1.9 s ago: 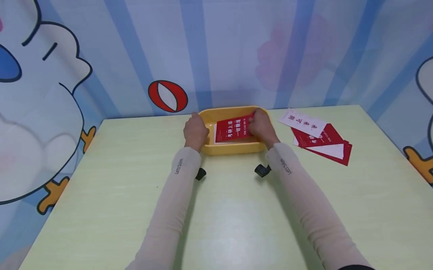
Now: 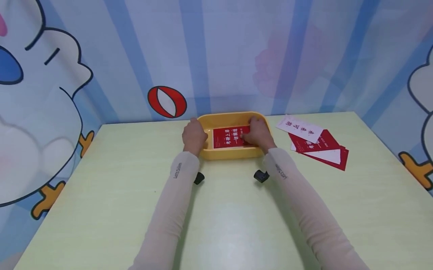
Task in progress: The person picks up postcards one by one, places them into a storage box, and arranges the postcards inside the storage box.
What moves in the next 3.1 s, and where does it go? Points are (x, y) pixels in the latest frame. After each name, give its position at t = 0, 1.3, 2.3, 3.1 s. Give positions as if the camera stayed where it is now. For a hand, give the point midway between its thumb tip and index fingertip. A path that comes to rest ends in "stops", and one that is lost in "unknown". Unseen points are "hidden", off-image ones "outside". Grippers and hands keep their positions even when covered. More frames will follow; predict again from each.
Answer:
right hand: (243, 130) (243, 126) (246, 118) (254, 113)

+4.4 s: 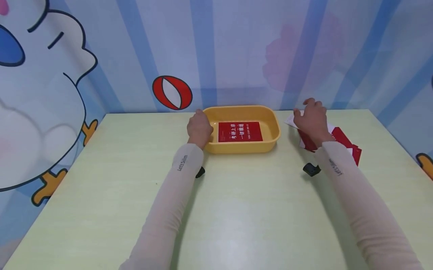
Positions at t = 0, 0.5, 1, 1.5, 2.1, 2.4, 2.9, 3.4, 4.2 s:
white postcard with red lettering: (292, 121) (292, 121) (292, 121) (292, 121) (306, 123) stops
right hand: (293, 109) (301, 115) (308, 119) (312, 123) (312, 126) (311, 127) (311, 127) (313, 127) (315, 127)

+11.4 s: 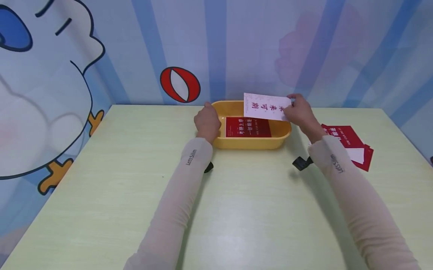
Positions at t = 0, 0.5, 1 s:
white postcard with red lettering: (267, 107) (261, 107) (255, 109)
right hand: (282, 107) (276, 107) (270, 109)

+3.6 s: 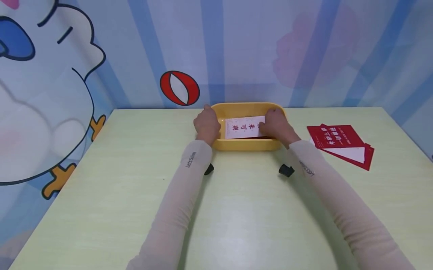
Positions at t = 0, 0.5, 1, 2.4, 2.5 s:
right hand: (260, 124) (259, 125) (259, 121) (276, 103) (279, 104)

